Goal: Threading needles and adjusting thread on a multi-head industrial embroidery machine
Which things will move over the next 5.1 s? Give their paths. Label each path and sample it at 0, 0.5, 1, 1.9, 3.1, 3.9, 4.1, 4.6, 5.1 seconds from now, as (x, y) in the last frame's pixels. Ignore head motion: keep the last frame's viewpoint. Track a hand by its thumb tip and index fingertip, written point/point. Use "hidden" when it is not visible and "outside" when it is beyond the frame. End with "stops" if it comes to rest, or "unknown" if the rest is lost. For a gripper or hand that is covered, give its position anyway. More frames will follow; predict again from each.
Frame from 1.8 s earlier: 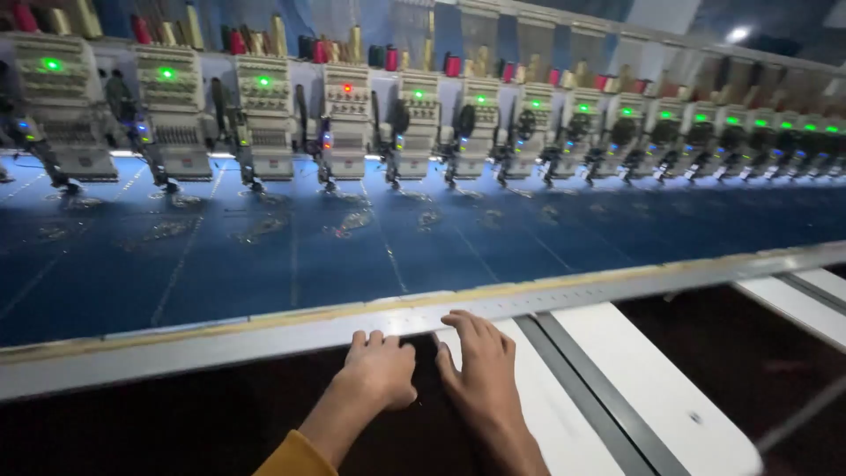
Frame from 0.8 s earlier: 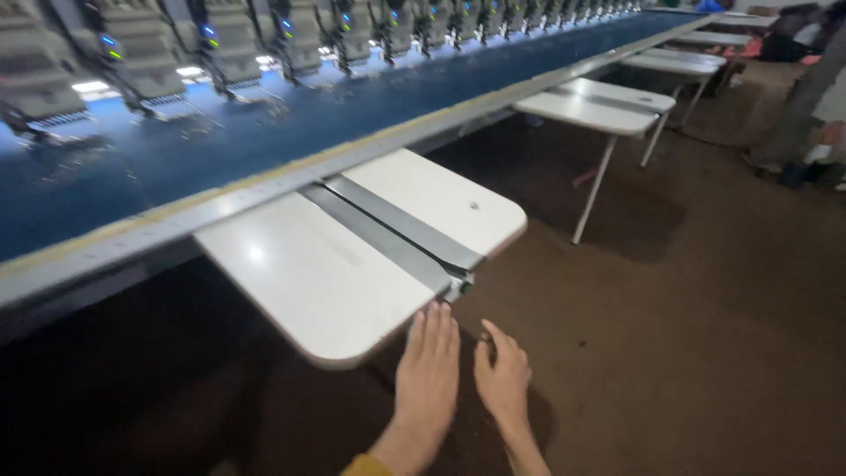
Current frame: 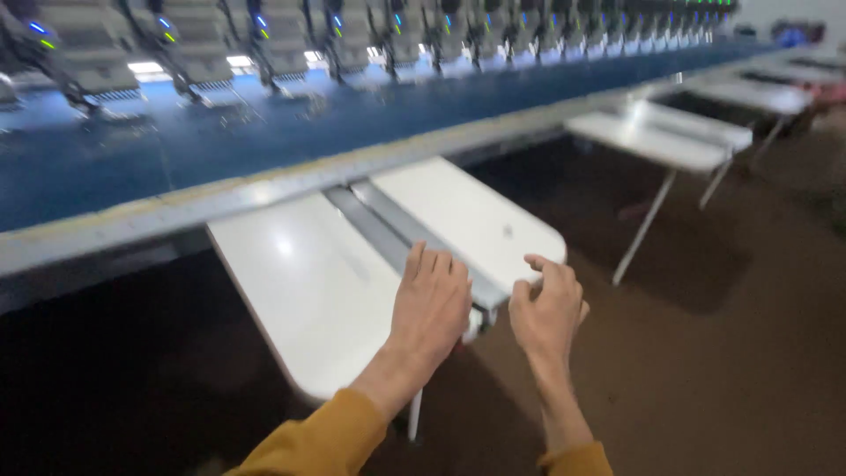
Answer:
left hand: (470, 283)/(452, 283) (126, 90)/(156, 112) outside (27, 100)/(29, 96) (105, 128)/(112, 133) (93, 117)/(95, 122) (88, 111)/(91, 116) stops
right hand: (526, 289)/(528, 260) (261, 64)/(260, 31) outside (69, 75)/(77, 80) (112, 123)/(117, 120) (114, 111)/(116, 115) (124, 110)/(120, 113) (116, 112)/(117, 117) (115, 111)/(119, 117)

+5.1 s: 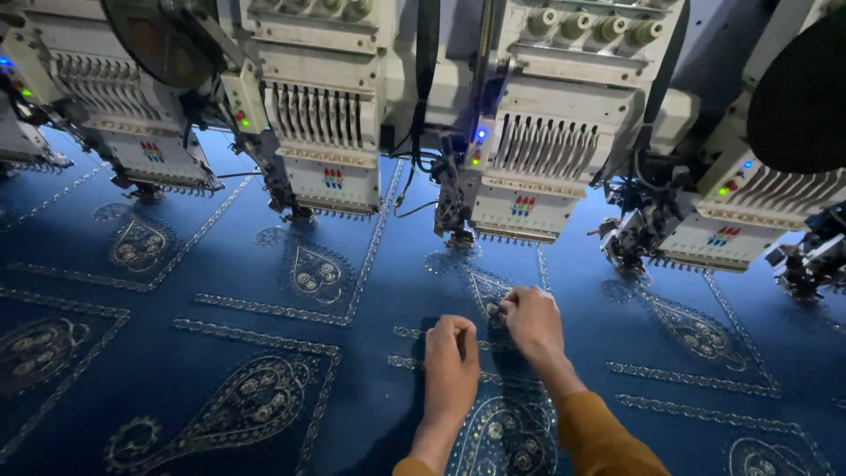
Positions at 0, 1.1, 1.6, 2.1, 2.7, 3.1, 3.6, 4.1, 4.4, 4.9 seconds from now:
left hand: (471, 330)/(473, 336) (465, 328)/(468, 333) (463, 328)/(466, 333) (516, 335)/(513, 317) (508, 347)/(516, 338) outside unknown
right hand: (507, 300)/(506, 311) (512, 323)/(513, 327) (506, 325)/(496, 324) (563, 354)/(552, 355) (584, 364)/(574, 362) outside unknown

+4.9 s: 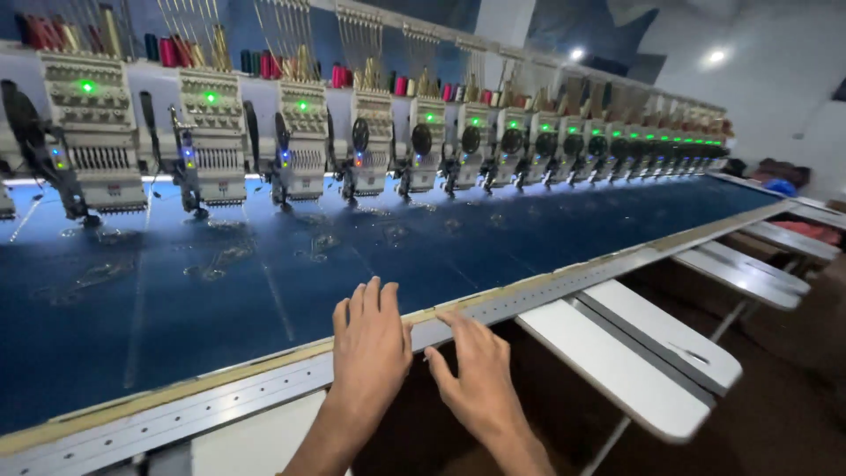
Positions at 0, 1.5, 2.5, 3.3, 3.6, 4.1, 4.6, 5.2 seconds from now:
left hand: (405, 322)/(394, 288) (367, 170)/(366, 170) (351, 169)/(354, 170) stops
right hand: (430, 350)/(436, 314) (382, 177)/(379, 179) (362, 183)/(359, 173) (355, 163)/(353, 162) stops

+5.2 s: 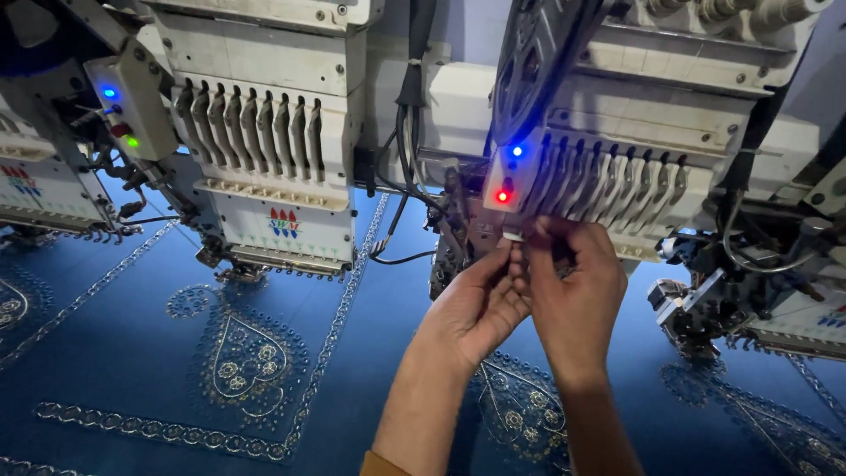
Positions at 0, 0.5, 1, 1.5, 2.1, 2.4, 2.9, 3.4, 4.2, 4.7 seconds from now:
thin embroidery thread: (521, 241) (516, 241) (518, 279) (501, 319) (493, 331) (491, 296) (490, 293) (494, 290) (487, 298) (481, 356)
left hand: (511, 248)/(513, 255) (510, 245)/(512, 253) (497, 301)/(493, 316) (509, 285)/(513, 282) (500, 336)/(493, 335) (483, 301)/(481, 311) (485, 296)/(490, 303) (482, 302)/(485, 309) (485, 304)/(482, 310) (458, 344)/(459, 363)
right hand: (537, 227)/(537, 229) (528, 229)/(533, 231) (541, 262)/(545, 272) (496, 366)/(498, 364) (483, 353)/(483, 346) (510, 298)/(503, 296) (509, 290)/(500, 285) (524, 280)/(521, 277) (496, 290)/(505, 288) (492, 364)/(489, 372)

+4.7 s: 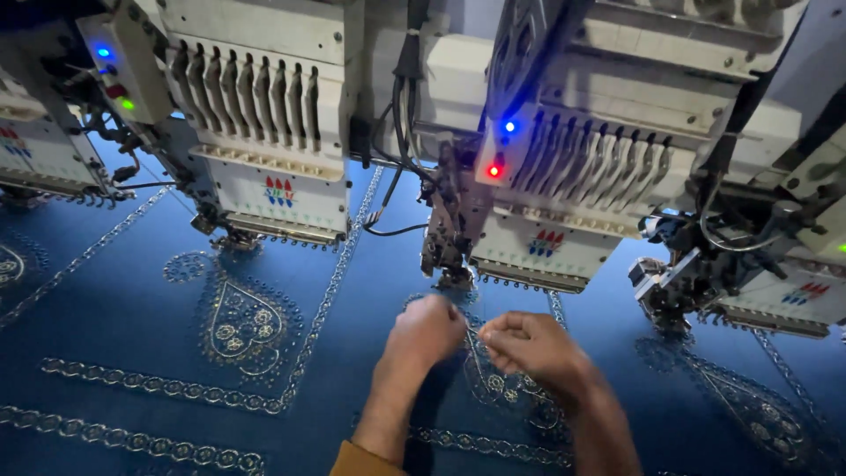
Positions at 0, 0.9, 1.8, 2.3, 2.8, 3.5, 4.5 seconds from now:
thin embroidery thread: (473, 327) (464, 321) (480, 322) (469, 312) (470, 296) (471, 307) (471, 286)
left hand: (451, 315)/(451, 333) (459, 314)/(438, 314) (455, 315)/(461, 323) (464, 299)/(462, 313) (463, 279)/(465, 334) (460, 304)/(465, 313) (457, 296)/(469, 272)
right hand: (484, 334)/(479, 343) (480, 327)/(477, 328) (496, 320)/(507, 320) (479, 314)/(463, 325) (487, 308)/(478, 304) (481, 315)/(478, 310) (479, 294)/(482, 292)

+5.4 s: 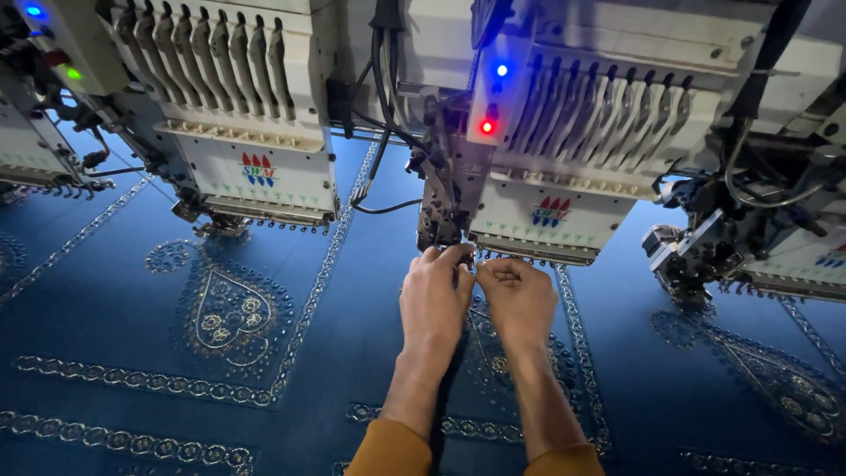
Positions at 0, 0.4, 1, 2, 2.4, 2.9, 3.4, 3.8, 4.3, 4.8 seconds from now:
thin embroidery thread: (475, 262) (475, 262) (479, 261) (444, 281) (404, 252) (447, 282) (409, 266) (418, 266) (426, 262) (456, 280)
left hand: (461, 270)/(473, 252) (464, 273)/(472, 250) (473, 262)/(472, 255) (400, 311)/(395, 317) (313, 250)/(315, 253) (423, 304)/(422, 311) (325, 255)/(332, 263) (364, 263)/(371, 270) (373, 260)/(382, 263) (432, 302)/(440, 297)
right hand: (481, 266)/(483, 267) (482, 265)/(485, 265) (482, 262)/(485, 262) (493, 285)/(480, 258) (494, 287)/(483, 259) (491, 287)/(481, 258) (486, 296)/(468, 277) (486, 285)/(463, 265) (493, 281)/(478, 258) (481, 287)/(482, 261)

